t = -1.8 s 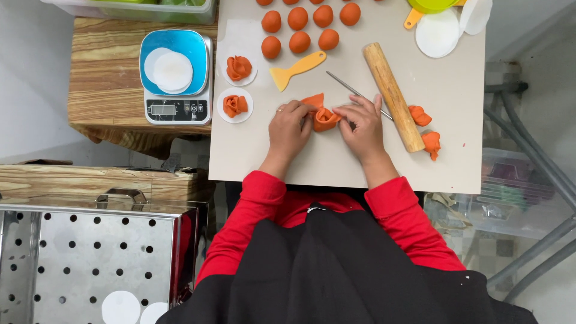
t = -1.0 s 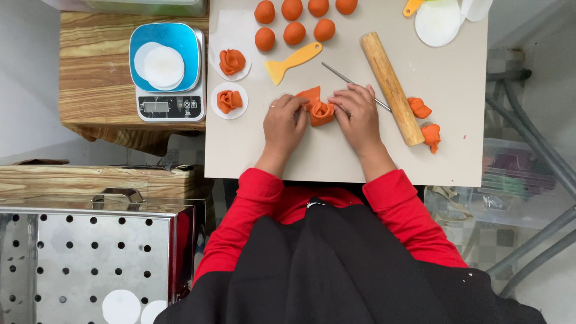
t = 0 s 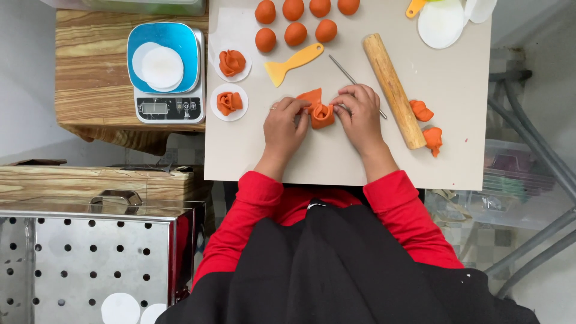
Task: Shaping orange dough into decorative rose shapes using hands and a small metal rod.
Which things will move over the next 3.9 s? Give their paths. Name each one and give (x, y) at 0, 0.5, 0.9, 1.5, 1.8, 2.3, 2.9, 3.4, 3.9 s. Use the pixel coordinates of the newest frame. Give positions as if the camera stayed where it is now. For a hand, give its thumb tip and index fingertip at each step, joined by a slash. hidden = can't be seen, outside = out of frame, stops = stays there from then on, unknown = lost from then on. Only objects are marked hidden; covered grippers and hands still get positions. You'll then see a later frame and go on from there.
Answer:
thin metal rod: (357, 86) (357, 83) (358, 86) (356, 84) (348, 93) (346, 98) (349, 93) (349, 61) (327, 78)
left hand: (304, 111)/(308, 106) (305, 110)/(308, 107) (297, 108)/(304, 102) (327, 122)/(309, 92) (331, 126)/(311, 93) (331, 125)/(310, 90) (312, 122)/(294, 103) (313, 131)/(292, 109) (301, 122)/(290, 103)
right hand: (333, 106)/(334, 105) (336, 111)/(335, 111) (343, 109)/(335, 108) (350, 103)/(351, 87) (348, 104)/(348, 89) (351, 101)/(356, 104) (351, 102)/(359, 100) (343, 64)/(337, 59) (323, 79)/(318, 79)

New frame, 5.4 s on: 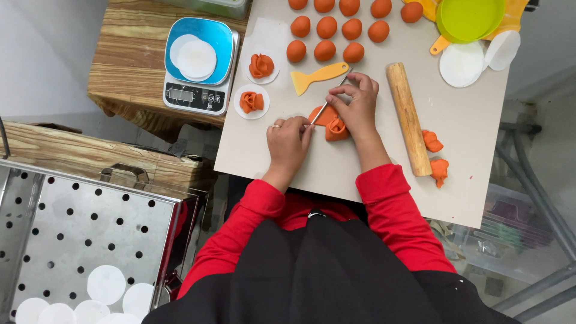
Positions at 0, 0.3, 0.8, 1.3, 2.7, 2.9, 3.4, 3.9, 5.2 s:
thin metal rod: (330, 97) (329, 99) (326, 94) (329, 101) (325, 101) (326, 110) (344, 116) (346, 110) (350, 102)
left hand: (311, 126)/(307, 124) (307, 124)/(302, 126) (303, 117)/(298, 120) (311, 126)/(304, 131) (305, 125)/(298, 124) (304, 122)/(298, 122) (314, 114)/(309, 112) (316, 104)/(307, 103) (311, 99)/(307, 93)
right hand: (328, 98)/(333, 93) (325, 96)/(333, 92) (327, 97)/(331, 88) (325, 95)/(332, 91) (330, 93)/(334, 89) (333, 102)/(335, 99) (352, 118)/(357, 118) (355, 112)/(362, 113) (362, 108)/(367, 109)

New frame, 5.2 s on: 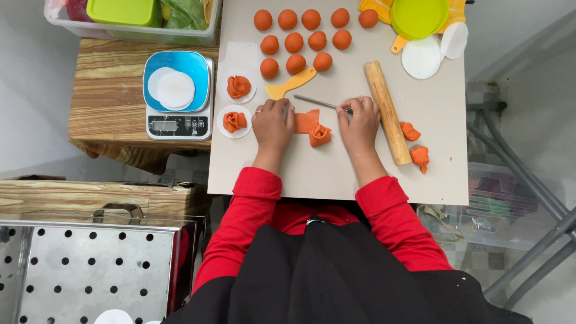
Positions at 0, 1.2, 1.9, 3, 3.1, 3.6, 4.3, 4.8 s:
left hand: (290, 108)/(285, 103) (297, 111)/(296, 110) (298, 109)/(297, 110) (301, 111)/(300, 109) (307, 115)/(302, 105) (308, 114)/(313, 104) (307, 116)/(304, 98) (306, 121)/(304, 103)
right hand: (338, 109)/(343, 110) (317, 111)/(320, 110) (320, 106)/(319, 108) (313, 109)/(313, 104) (314, 110)/(313, 105) (313, 111)/(311, 107) (315, 116)/(316, 115) (315, 113)/(317, 113)

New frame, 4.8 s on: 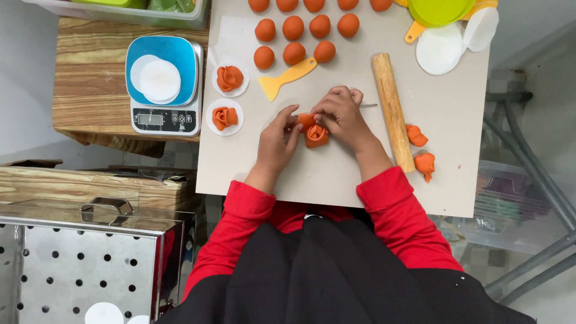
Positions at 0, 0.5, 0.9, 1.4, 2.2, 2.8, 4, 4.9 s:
left hand: (299, 125)/(297, 106) (300, 140)/(299, 119) (305, 149)/(303, 127) (323, 167)/(305, 136) (328, 182)/(317, 152) (346, 190)/(329, 154) (353, 196)/(337, 155) (331, 170)/(316, 136)
right hand: (309, 117)/(312, 116) (311, 120)/(313, 119) (313, 122)/(314, 120) (319, 122)/(320, 121) (326, 125)/(326, 123) (327, 131)/(325, 123) (324, 127)/(325, 123) (333, 112)/(333, 112)

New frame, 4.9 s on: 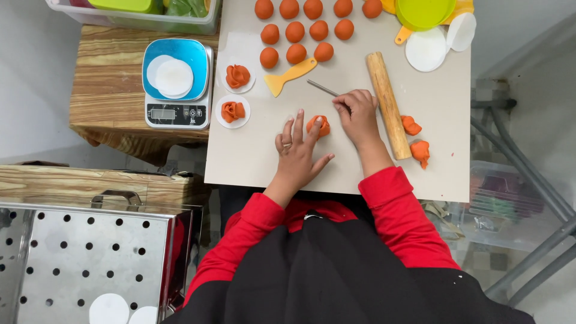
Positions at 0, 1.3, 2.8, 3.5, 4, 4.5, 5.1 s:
left hand: (334, 154)/(320, 121) (329, 160)/(320, 129) (329, 159)/(315, 126) (328, 158)/(312, 125) (328, 156)/(307, 124) (316, 118)/(312, 118) (309, 114)/(306, 119)
right hand: (334, 103)/(334, 103) (334, 122)/(319, 114) (334, 128)/(317, 111) (331, 123)/(320, 109) (330, 123)/(322, 110) (330, 118)/(323, 108) (328, 116)/(324, 107)

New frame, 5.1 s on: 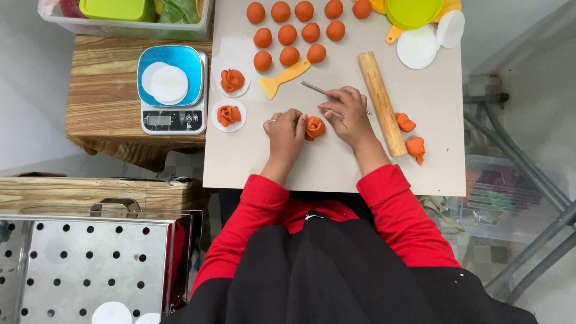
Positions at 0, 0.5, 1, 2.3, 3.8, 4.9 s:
round white paper liner: (450, 29) (450, 29) (450, 29) (485, 35) (291, 126) (281, 115)
left hand: (304, 115)/(302, 121) (300, 118)/(300, 115) (304, 115)/(304, 114) (302, 112)/(305, 112) (272, 116)/(281, 123) (263, 112)/(268, 112)
right hand: (323, 117)/(319, 108) (325, 108)/(324, 105) (429, 58)/(435, 44) (477, 42)/(480, 47) (306, 149)/(339, 104) (301, 142)/(322, 100)

